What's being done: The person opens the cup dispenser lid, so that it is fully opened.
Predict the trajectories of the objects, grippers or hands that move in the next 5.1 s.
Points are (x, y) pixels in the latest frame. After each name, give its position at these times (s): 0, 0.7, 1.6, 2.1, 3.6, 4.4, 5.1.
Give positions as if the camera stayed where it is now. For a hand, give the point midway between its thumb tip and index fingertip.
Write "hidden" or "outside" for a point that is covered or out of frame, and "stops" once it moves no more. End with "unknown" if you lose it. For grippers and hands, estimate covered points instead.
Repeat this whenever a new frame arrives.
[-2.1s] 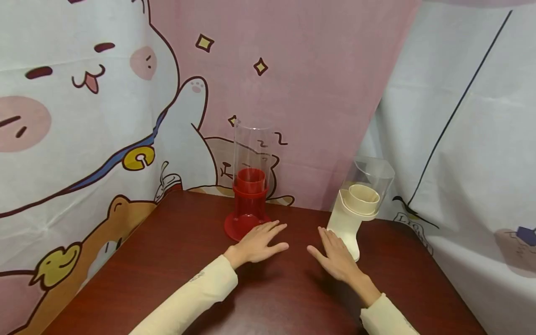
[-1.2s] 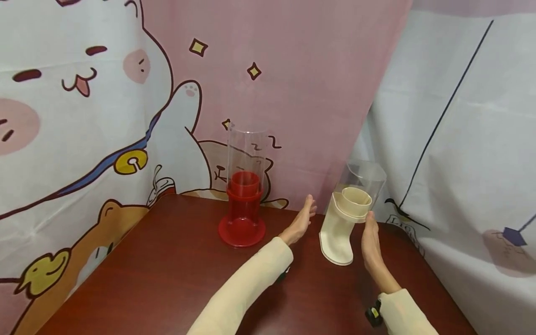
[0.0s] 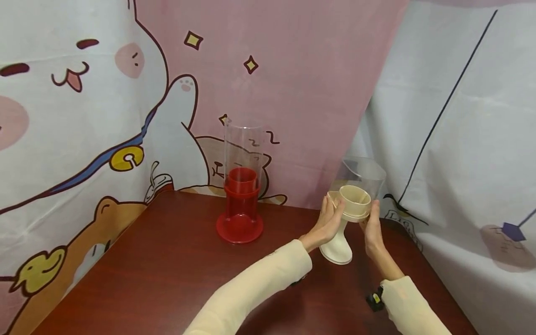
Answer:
cream cup dispenser base: (344, 221) (340, 225) (334, 233) (335, 236) (294, 248) stops
short clear dispenser lid: (358, 185) (357, 188) (353, 194) (353, 198) (308, 205) stops
left hand: (341, 197) (335, 197) (330, 219) (337, 218) (297, 231) stops
right hand: (376, 201) (378, 199) (378, 198) (372, 202) (328, 197) (319, 199) (320, 198)

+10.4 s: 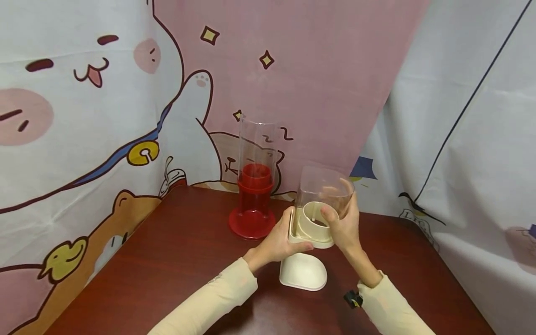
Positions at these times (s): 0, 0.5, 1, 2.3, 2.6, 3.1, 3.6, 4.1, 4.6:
short clear dispenser lid: (322, 197) (327, 194) (343, 197) (399, 237) (399, 238) stops
left hand: (313, 229) (314, 229) (314, 229) (314, 228) (314, 228) (313, 228) (313, 229) (308, 221) (307, 239)
right hand: (336, 192) (341, 186) (365, 183) (414, 229) (414, 233) (412, 240) (428, 236) (361, 198) (329, 188)

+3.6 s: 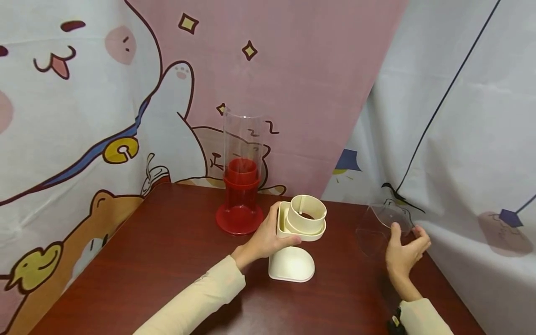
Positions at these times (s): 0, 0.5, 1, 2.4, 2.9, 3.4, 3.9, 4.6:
cream cup dispenser base: (298, 238) (299, 238) (301, 237) (304, 237) (309, 234) (322, 227) (329, 220) (330, 215)
left hand: (300, 223) (295, 216) (294, 234) (294, 200) (299, 198) (313, 192) (321, 186) (324, 182)
right hand: (411, 225) (347, 190) (315, 182) (337, 202) (340, 203) (352, 199) (358, 194) (361, 188)

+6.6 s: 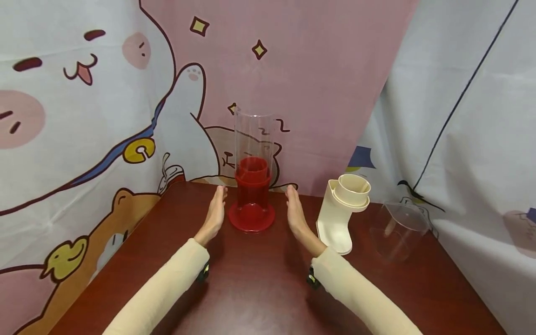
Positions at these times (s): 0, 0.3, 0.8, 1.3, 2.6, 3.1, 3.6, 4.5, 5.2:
red cup dispenser base: (252, 195) (252, 195) (253, 195) (252, 195) (243, 211) (245, 219) (244, 219) (246, 240) (245, 246)
tall clear cylindrical dispenser lid: (254, 146) (254, 146) (255, 147) (254, 147) (243, 161) (246, 166) (244, 166) (248, 179) (245, 184)
left hand: (228, 186) (226, 173) (240, 170) unknown
right hand: (296, 187) (288, 172) (283, 168) (277, 168) (264, 174) (267, 174) (271, 176) (272, 195) (275, 192)

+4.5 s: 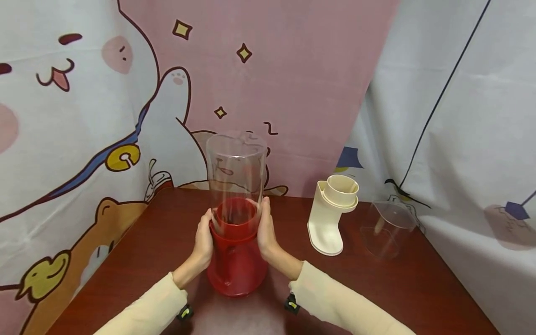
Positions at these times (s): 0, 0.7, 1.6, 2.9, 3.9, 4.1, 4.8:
left hand: (222, 210) (217, 212) (233, 237) stops
right hand: (262, 199) (264, 196) (246, 193) (246, 189) (247, 187) (247, 191) (254, 179)

